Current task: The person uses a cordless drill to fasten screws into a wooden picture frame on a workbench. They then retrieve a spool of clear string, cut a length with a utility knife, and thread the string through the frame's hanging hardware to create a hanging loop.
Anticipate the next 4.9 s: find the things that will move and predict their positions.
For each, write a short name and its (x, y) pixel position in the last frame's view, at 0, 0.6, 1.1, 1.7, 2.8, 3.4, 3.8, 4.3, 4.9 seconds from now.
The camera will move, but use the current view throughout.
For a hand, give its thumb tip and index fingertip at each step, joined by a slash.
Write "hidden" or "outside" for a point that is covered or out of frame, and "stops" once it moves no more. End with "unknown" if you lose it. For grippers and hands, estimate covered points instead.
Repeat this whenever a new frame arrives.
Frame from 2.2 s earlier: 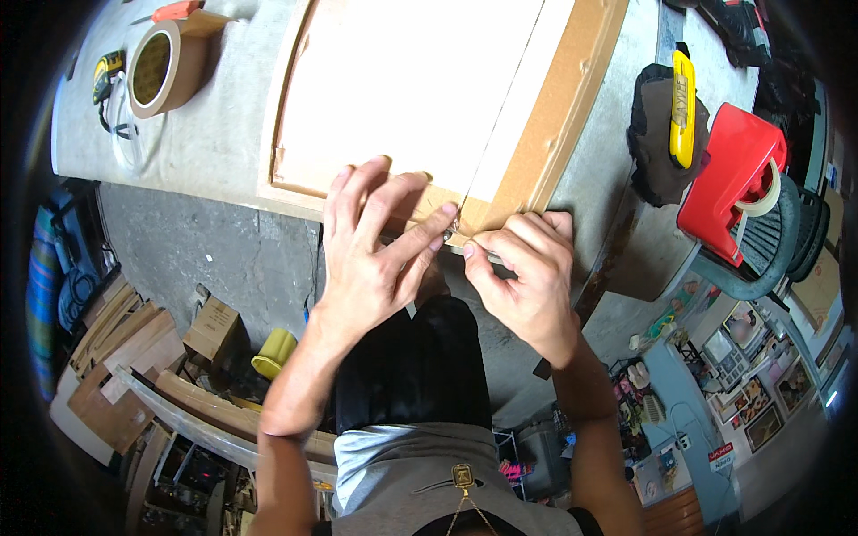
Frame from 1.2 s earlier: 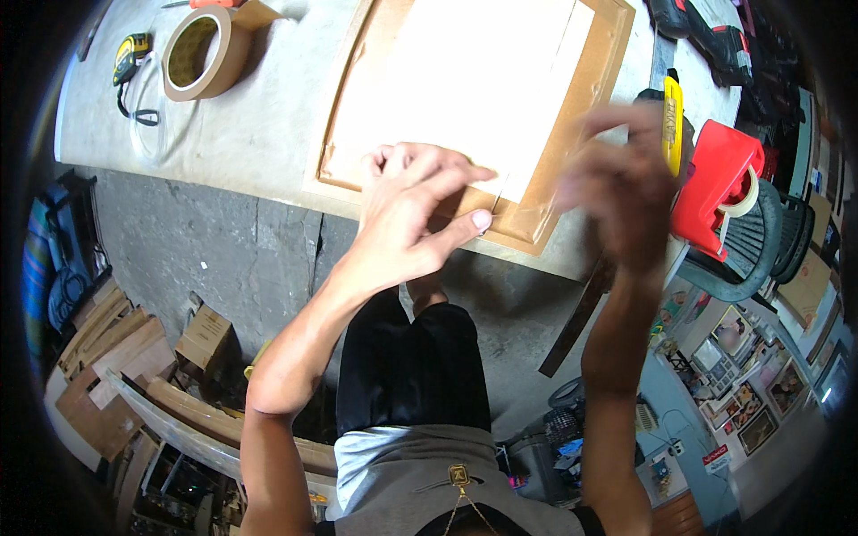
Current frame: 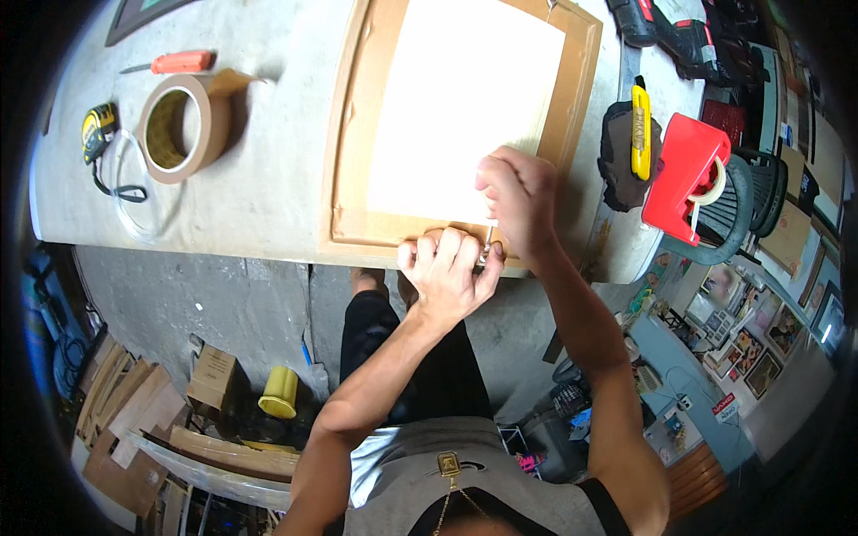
length of clear string: (491, 230) (494, 176) (479, 147) (490, 188) (498, 168) (489, 165) (488, 158) (484, 207) (482, 210)
left hand: (501, 248)/(474, 252) (477, 224)/(475, 201) (456, 204)/(443, 199) (470, 227)/(475, 214) (468, 244)/(470, 230) (468, 239)/(456, 235) (466, 241)/(461, 239) (466, 257)/(457, 233) (465, 253)/(455, 233)
right hand: (488, 169)/(483, 187) (493, 184)/(490, 188) (472, 177)/(467, 185) (495, 312)/(493, 303) (527, 161)/(526, 165) (529, 140)/(523, 148) (508, 143)/(503, 143) (501, 257)/(501, 249) (495, 250)/(499, 243)

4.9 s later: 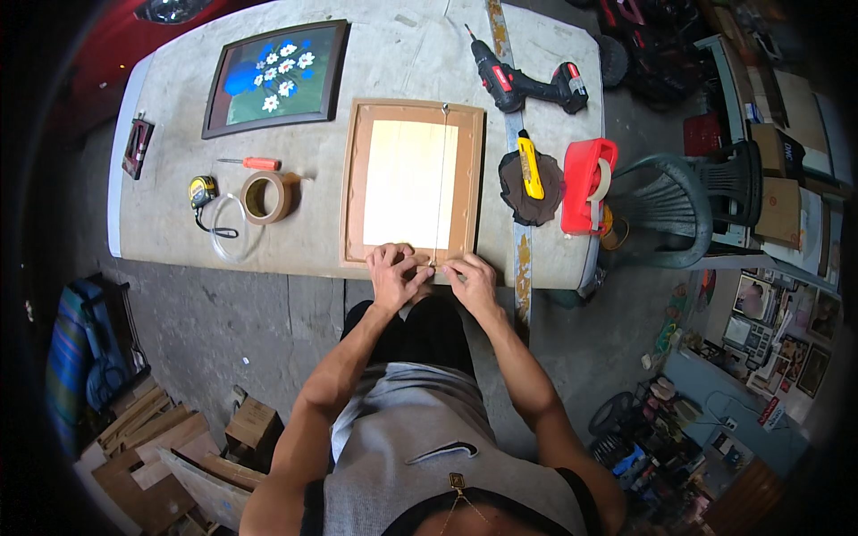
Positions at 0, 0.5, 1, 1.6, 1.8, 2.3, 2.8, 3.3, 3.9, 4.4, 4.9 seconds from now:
length of clear string: (436, 244) (433, 241) (436, 227) (430, 235) (432, 229) (436, 198) (433, 217) (429, 212) (433, 208) (430, 201) (427, 225)
left hand: (430, 273)/(422, 261) (424, 272)/(424, 262) (422, 264)/(417, 256) (418, 251)/(414, 255) (414, 248)/(414, 255) (424, 248)/(428, 252) (415, 258)/(411, 257) (436, 269)/(421, 265) (433, 265)/(423, 265) (432, 266)/(422, 267) (426, 258)/(420, 256)
right hand: (446, 268)/(450, 264) (437, 269)/(438, 269) (439, 265)/(435, 260) (424, 251)/(434, 254) (424, 255)/(426, 255) (414, 208)/(408, 208) (414, 235)/(411, 244) (406, 221)/(409, 226) (418, 218)/(415, 223) (403, 212)/(403, 215) (445, 226)/(449, 228)

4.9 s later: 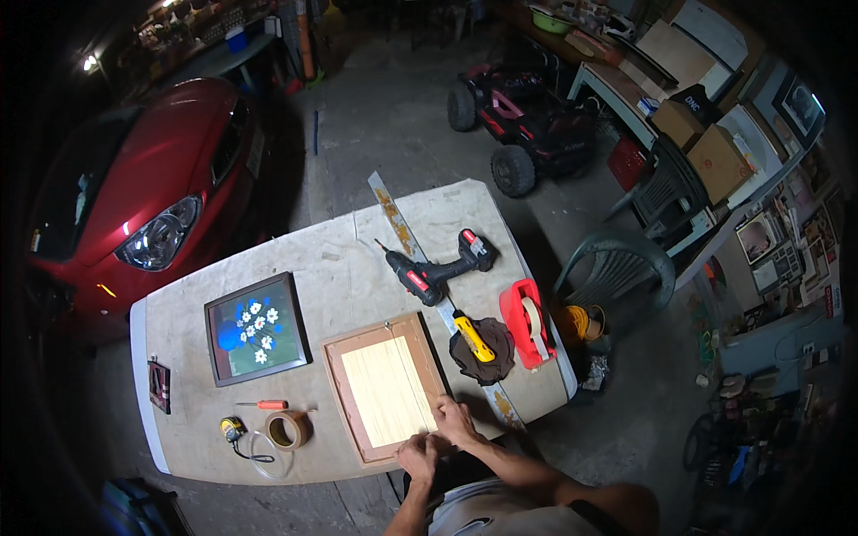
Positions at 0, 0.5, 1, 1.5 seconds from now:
left hand: (430, 438)/(425, 437) (422, 430)/(416, 419) stops
right hand: (434, 408)/(438, 408) (419, 420)/(422, 421) (424, 422)/(424, 422) (435, 443)/(435, 442)

